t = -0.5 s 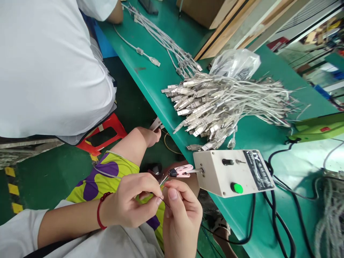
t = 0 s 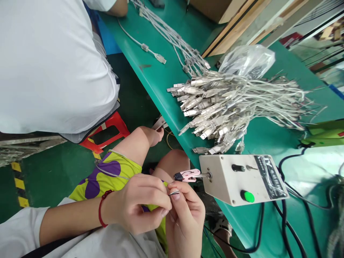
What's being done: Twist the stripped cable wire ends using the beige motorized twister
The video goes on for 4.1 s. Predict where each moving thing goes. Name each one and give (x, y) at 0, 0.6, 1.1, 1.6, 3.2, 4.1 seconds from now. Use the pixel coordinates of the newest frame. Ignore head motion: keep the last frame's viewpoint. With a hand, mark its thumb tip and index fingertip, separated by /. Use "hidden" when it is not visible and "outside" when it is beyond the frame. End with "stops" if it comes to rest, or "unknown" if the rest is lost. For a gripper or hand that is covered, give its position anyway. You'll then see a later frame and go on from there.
grey cable with stripped wire ends: (164, 195) (154, 176) (159, 174) (159, 175) (140, 188) (145, 225)
left hand: (166, 204)/(168, 213) (162, 175)/(163, 179) (167, 174)/(167, 177) (165, 174)/(167, 178) (149, 188)/(154, 193) (147, 230)/(145, 222)
right hand: (174, 186)/(166, 188) (211, 177)/(181, 164) (207, 173)/(184, 166) (208, 176)/(181, 166) (172, 211)/(167, 197) (162, 219)/(146, 208)

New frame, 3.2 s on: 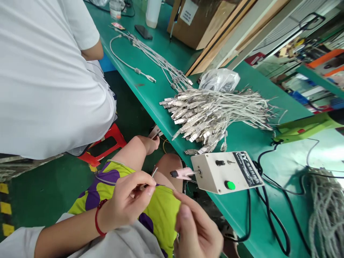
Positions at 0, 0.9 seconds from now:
grey cable with stripped wire ends: (143, 186) (151, 211)
left hand: (151, 185)/(155, 188) (152, 216)/(150, 209)
right hand: (172, 203)/(167, 194) (163, 201)/(150, 199)

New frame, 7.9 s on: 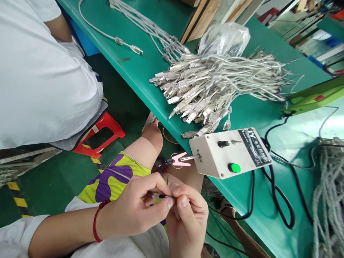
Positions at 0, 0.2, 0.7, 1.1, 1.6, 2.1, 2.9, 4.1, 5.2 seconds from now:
grey cable with stripped wire ends: (159, 196) (161, 199) (160, 192) (157, 185) (149, 178) (148, 175) (149, 171) (160, 195) (164, 204)
left hand: (173, 204)/(167, 204) (172, 202)/(169, 205) (159, 189)/(161, 196) (157, 184)/(162, 190) (153, 177)/(155, 178) (156, 175)/(156, 175) (156, 171)/(154, 174) (174, 195)/(167, 200) (175, 210)/(165, 207)
right hand: (180, 194)/(174, 192) (184, 197)/(174, 200) (173, 196)/(167, 187) (169, 182)/(166, 182) (157, 177)/(158, 176) (163, 174)/(161, 175) (195, 160)/(174, 153) (183, 193)/(178, 195) (179, 211)/(179, 205)

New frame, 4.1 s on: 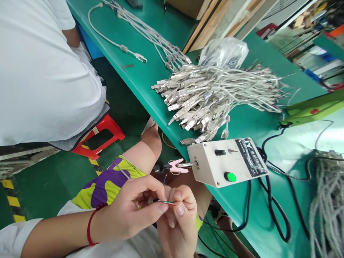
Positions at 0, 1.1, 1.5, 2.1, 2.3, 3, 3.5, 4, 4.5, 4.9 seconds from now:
grey cable with stripped wire ends: (156, 201) (160, 210) (159, 202) (157, 197) (154, 193) (154, 187) (142, 179) (146, 168) (151, 168) (152, 170)
left hand: (170, 202)/(163, 206) (171, 217)/(161, 213) (167, 208)/(158, 206) (165, 203)/(154, 202) (162, 197)/(152, 198) (161, 191)/(152, 194) (154, 177)/(146, 180) (157, 170)/(151, 169) (161, 170)/(155, 169) (160, 172)/(156, 171)
right hand: (179, 200)/(174, 201) (174, 218)/(175, 212) (188, 197)/(184, 198) (178, 191)/(173, 197) (180, 193)/(173, 188) (165, 187)/(161, 195) (180, 180)/(167, 187) (190, 161)/(176, 155) (190, 160)/(177, 156) (180, 180)/(159, 179)

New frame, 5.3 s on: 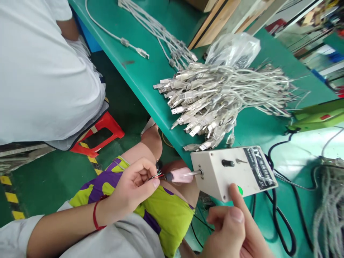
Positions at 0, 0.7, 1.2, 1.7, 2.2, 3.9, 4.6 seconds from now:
grey cable with stripped wire ends: (151, 178) (150, 207) (149, 204) (148, 193) (146, 179) (145, 188) (146, 201)
left hand: (159, 176)/(153, 180) (161, 208)/(156, 210) (162, 212)/(159, 214) (158, 198)/(154, 198) (155, 179)/(152, 182) (152, 187)/(150, 192) (156, 205)/(154, 212)
right hand: (233, 202)/(238, 187) (164, 206)/(158, 202) (167, 194)/(160, 200) (158, 196)/(157, 193) (196, 174)/(176, 160) (166, 203)/(162, 193) (166, 188)/(157, 195)

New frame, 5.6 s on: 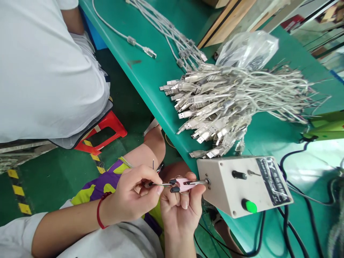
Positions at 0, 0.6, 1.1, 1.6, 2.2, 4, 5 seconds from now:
grey cable with stripped wire ends: (151, 184) (154, 186) (151, 187) (146, 206) (155, 221) (142, 200) outside
left hand: (161, 183)/(159, 187) (165, 186)/(162, 190) (162, 185)/(160, 188) (155, 205)/(155, 209) (160, 232)/(160, 243) (155, 200)/(151, 207) outside
right hand: (205, 180)/(188, 177) (206, 183)/(176, 175) unknown

